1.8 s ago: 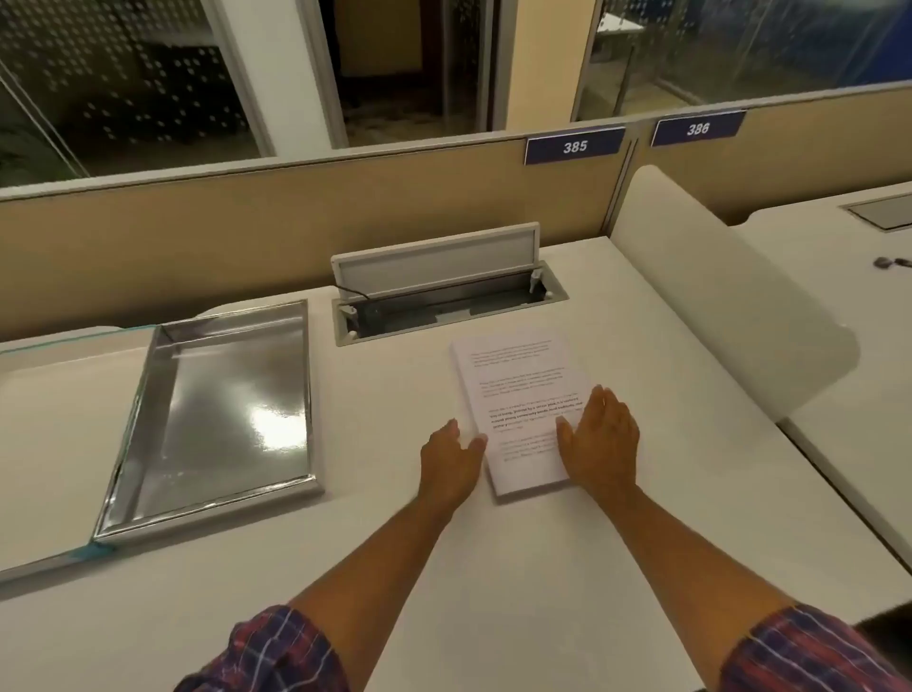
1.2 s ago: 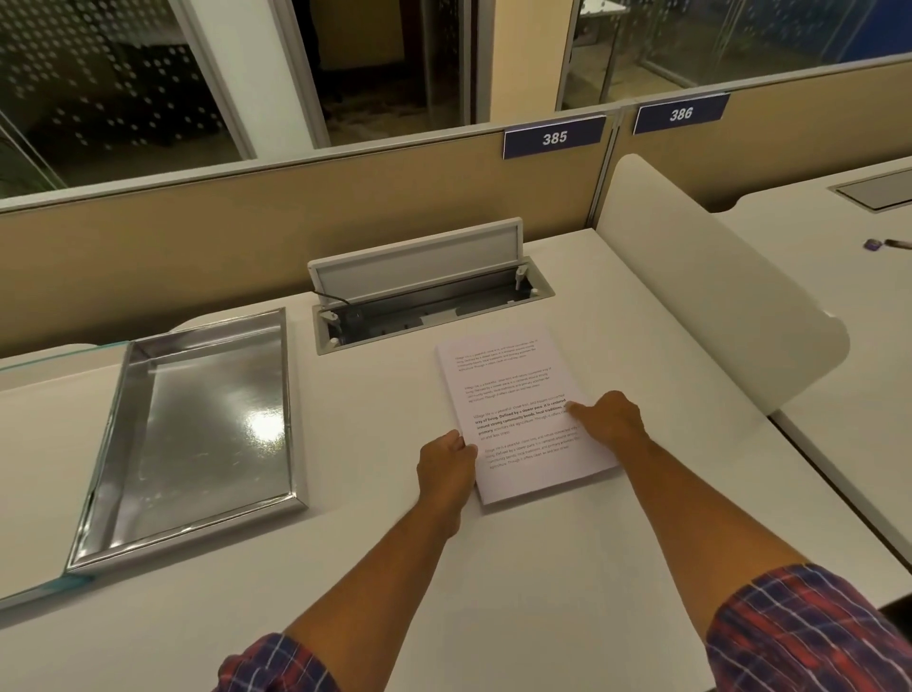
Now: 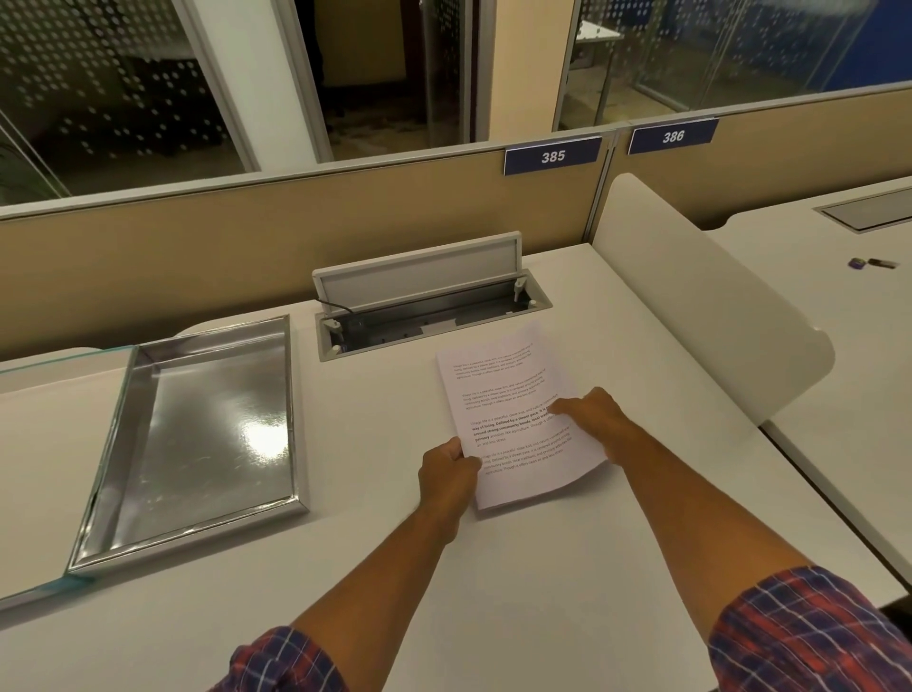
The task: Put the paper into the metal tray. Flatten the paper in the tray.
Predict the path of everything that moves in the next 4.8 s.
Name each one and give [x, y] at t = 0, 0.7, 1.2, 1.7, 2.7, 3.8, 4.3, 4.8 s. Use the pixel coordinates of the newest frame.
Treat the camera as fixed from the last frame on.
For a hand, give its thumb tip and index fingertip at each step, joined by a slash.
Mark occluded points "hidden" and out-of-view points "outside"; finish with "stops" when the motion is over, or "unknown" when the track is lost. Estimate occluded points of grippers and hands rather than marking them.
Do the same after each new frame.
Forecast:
stack of printed white paper: [516, 415] [524, 413] [466, 424] [306, 443] [182, 417] [194, 422] [196, 423] [183, 421]
left hand: [472, 469]/[484, 446] [432, 425]/[456, 444] [402, 455]/[409, 441] [239, 476]/[243, 454] [132, 451]/[154, 437] [161, 458]/[162, 447] [182, 469]/[161, 446] [196, 513]/[203, 460]
right hand: [545, 406]/[564, 408] [564, 415]/[564, 400] [518, 435]/[517, 411] [362, 449]/[367, 427] [244, 431]/[259, 412] [261, 481]/[253, 451] stops

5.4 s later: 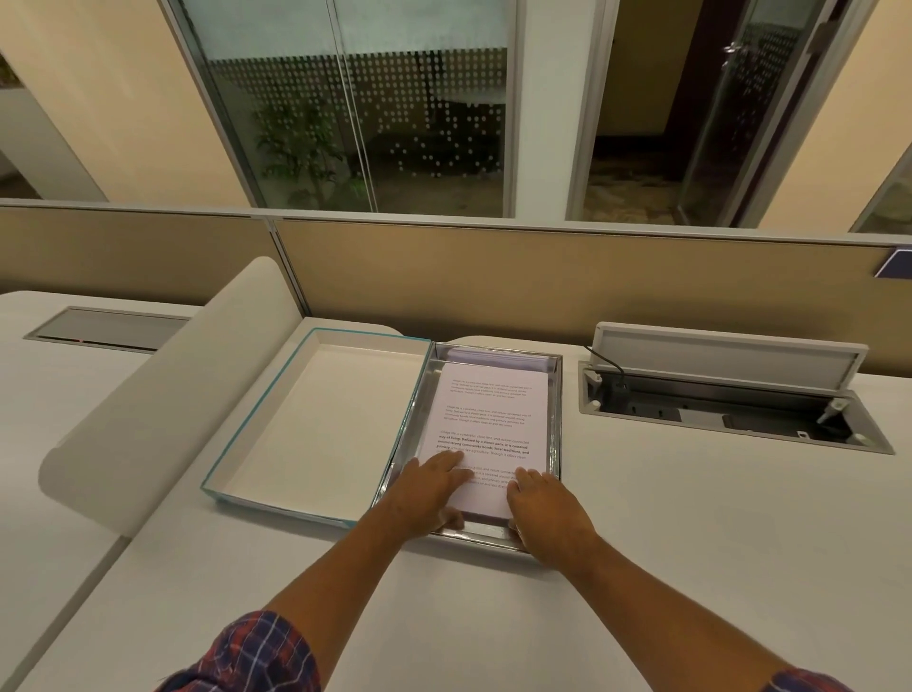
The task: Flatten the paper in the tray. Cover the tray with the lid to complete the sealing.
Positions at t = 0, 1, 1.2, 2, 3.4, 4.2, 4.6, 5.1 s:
teal and white box lid: [329, 424] [323, 425] [316, 422] [357, 370] [473, 425] [480, 429] [477, 431] [472, 443]
left hand: [462, 517]/[467, 469] [308, 514]/[282, 536] [298, 500]/[280, 500] [351, 474]/[318, 430] [420, 550]/[446, 491] [429, 453]/[398, 429] [429, 459]/[401, 430] [461, 421]/[431, 383]
right hand: [510, 518]/[510, 479] [483, 535]/[501, 483] [484, 535]/[501, 481] [476, 510]/[499, 465] [542, 499]/[555, 487] [501, 495]/[536, 448] [496, 501]/[531, 454] [484, 496]/[516, 449]

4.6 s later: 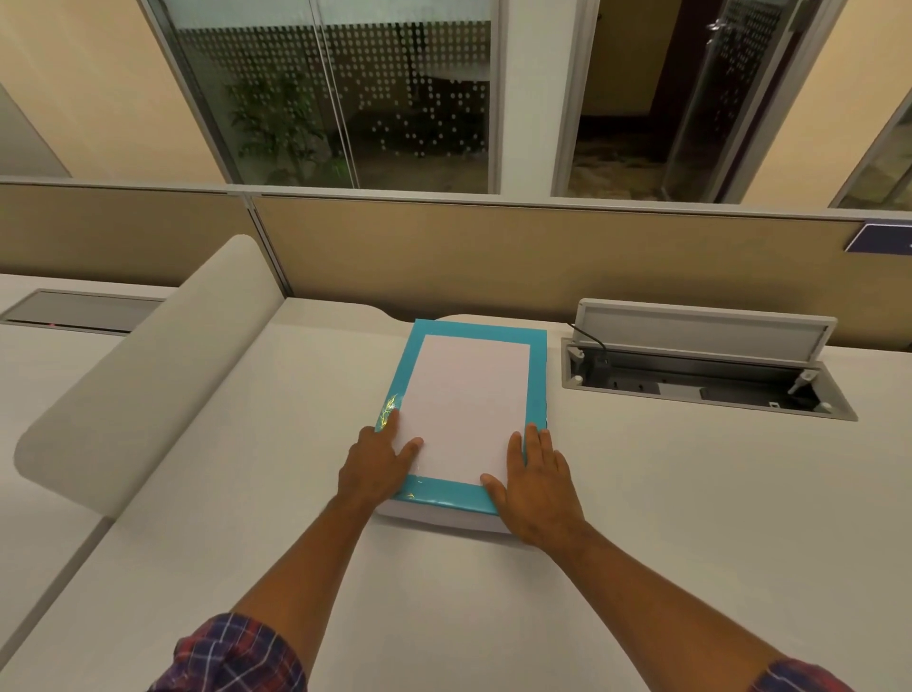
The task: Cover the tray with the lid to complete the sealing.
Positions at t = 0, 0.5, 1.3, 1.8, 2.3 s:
left hand: [418, 437]/[391, 410] [449, 401]/[421, 365] [466, 390]/[447, 357] [486, 430]/[464, 395] [543, 462]/[509, 405]
right hand: [483, 475]/[517, 431] [472, 471]/[503, 427] [467, 456]/[497, 414] [494, 459]/[521, 415] [585, 468]/[613, 424]

